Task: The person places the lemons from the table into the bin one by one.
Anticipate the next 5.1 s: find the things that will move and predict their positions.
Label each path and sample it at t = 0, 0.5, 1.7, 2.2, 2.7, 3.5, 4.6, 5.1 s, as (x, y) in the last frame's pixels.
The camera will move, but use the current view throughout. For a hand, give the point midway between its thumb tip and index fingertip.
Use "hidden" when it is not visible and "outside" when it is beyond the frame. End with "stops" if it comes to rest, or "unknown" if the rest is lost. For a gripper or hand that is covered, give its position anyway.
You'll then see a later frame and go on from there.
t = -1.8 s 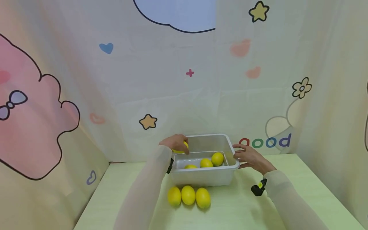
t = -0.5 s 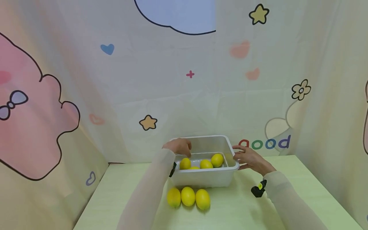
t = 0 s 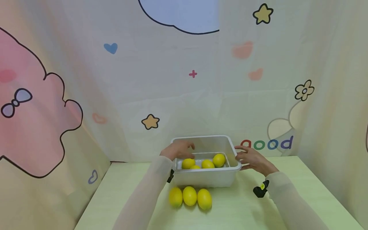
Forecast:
yellow lemon: (175, 197) (175, 197) (175, 197) (175, 197) (175, 197) (175, 197) (170, 200) (166, 201)
left hand: (196, 151) (197, 148) (186, 162) (183, 175) (182, 187) (184, 192) (179, 198) (175, 197)

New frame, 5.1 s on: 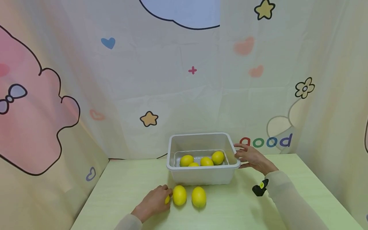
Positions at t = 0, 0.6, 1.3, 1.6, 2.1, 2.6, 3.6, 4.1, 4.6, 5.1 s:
yellow lemon: (165, 198) (162, 198) (161, 195) (162, 194) (165, 191) (166, 181) (175, 154) (183, 143) (186, 140) (186, 138)
left hand: (173, 195) (171, 194) (169, 192) (170, 190) (174, 186) (175, 177) (183, 153) (189, 144) (191, 141) (193, 140)

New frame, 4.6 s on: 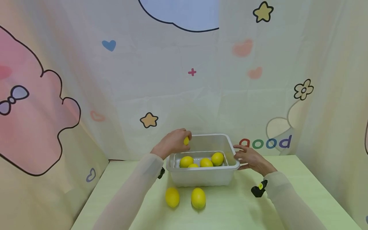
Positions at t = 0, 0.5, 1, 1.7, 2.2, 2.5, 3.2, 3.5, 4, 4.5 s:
yellow lemon: (185, 141) (186, 139) (186, 140) (181, 151) hidden hidden hidden hidden hidden hidden
left hand: (191, 142) (192, 141) (193, 144) (192, 150) (191, 149) (193, 148) (192, 148) (192, 151) (191, 154) (188, 159)

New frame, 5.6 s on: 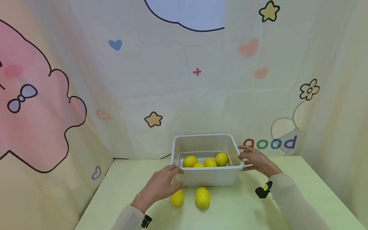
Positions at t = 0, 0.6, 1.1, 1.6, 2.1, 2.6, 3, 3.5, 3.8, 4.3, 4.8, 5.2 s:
yellow lemon: (177, 197) (177, 197) (177, 197) (177, 197) (178, 197) (180, 197) (179, 198) (178, 200) (178, 201) (180, 200) (183, 198) (183, 192)
left hand: (185, 173) (185, 178) (185, 182) (185, 185) (186, 189) (187, 194) (187, 196) (184, 198) (184, 200) (186, 198) (190, 194) (190, 188)

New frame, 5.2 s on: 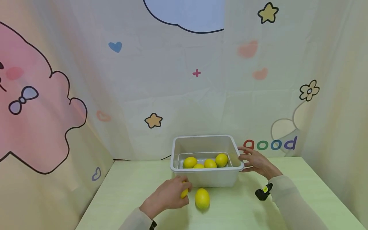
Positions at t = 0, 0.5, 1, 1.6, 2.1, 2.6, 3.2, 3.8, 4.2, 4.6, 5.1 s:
yellow lemon: (182, 193) (178, 179) (178, 167) (179, 166) (179, 165) (182, 158) (185, 148) (191, 147) (192, 146) (192, 145) (187, 151)
left hand: (190, 189) (186, 177) (186, 166) (188, 165) (189, 164) (190, 157) (193, 148) (198, 149) (199, 148) (198, 148) (197, 151)

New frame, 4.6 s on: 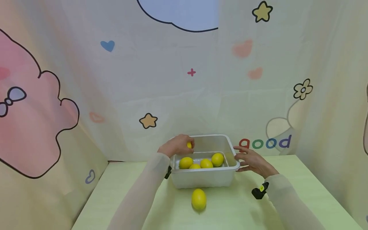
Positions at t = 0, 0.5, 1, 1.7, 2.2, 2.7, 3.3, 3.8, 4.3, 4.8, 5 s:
yellow lemon: (187, 146) (182, 152) (182, 155) (185, 164) stops
left hand: (194, 148) (192, 152) (193, 154) (193, 150) (191, 149) (193, 150) (197, 156) (199, 165) (203, 181) (203, 191) (203, 191)

